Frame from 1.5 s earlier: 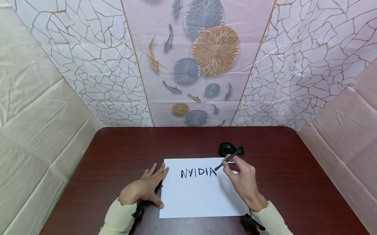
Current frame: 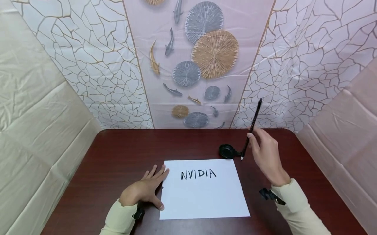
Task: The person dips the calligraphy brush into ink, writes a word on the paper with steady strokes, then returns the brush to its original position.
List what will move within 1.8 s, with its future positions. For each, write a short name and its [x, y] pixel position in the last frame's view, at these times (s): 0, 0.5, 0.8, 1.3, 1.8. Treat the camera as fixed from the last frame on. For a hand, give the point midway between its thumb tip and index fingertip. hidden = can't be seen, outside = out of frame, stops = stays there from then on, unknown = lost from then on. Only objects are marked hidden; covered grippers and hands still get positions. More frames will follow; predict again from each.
black calligraphy brush: [252, 129] [243, 140] [241, 148] [238, 151] [237, 150]
right hand: [251, 131] [245, 136] [242, 144] [240, 148] [239, 146]

